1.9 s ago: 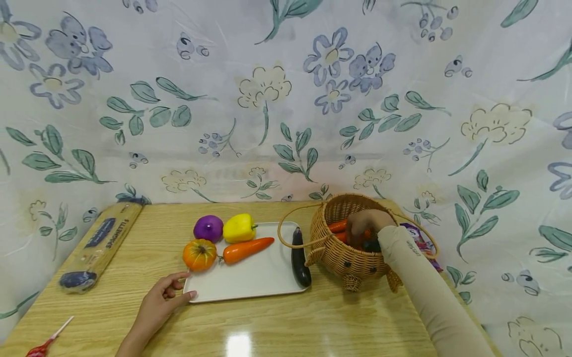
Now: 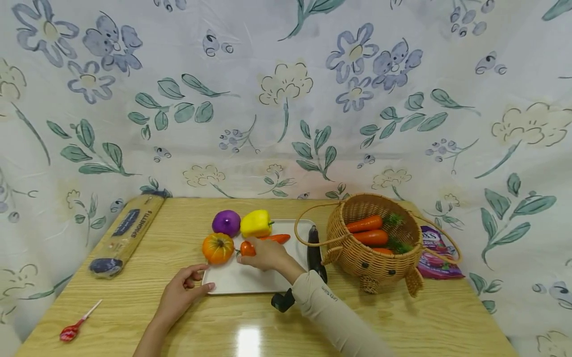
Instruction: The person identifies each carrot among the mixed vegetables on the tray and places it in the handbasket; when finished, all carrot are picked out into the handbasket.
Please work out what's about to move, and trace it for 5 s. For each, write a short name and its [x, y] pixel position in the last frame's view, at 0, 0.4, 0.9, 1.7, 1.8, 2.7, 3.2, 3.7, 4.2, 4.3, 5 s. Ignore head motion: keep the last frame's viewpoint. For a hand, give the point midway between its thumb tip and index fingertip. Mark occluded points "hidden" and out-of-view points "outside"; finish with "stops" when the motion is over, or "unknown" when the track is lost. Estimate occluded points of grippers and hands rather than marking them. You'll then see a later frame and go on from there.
glossy orange carrot without leaves: [262, 244] [269, 247] [281, 247] [284, 246] [285, 247] [279, 249] [277, 250] [281, 252] [291, 247] [297, 245] [324, 231]
right hand: [236, 249] [242, 257] [260, 257] [277, 257] [278, 257] [280, 256] [281, 255] [286, 254] [299, 248] [303, 247] [331, 232]

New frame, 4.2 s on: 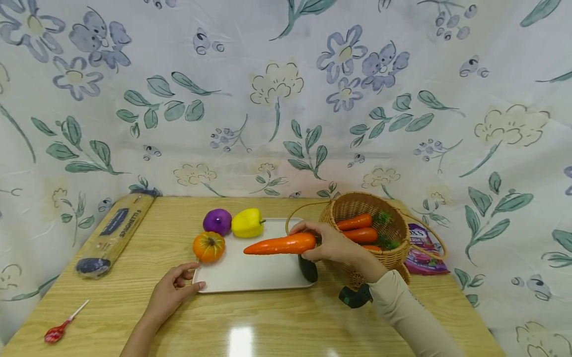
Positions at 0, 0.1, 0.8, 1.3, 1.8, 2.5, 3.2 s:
glossy orange carrot without leaves: [282, 245] [288, 243] [315, 229] [337, 217] [353, 205] [366, 206] [358, 211]
right hand: [290, 246] [294, 244] [321, 230] [341, 217] [357, 206] [371, 205] [358, 211]

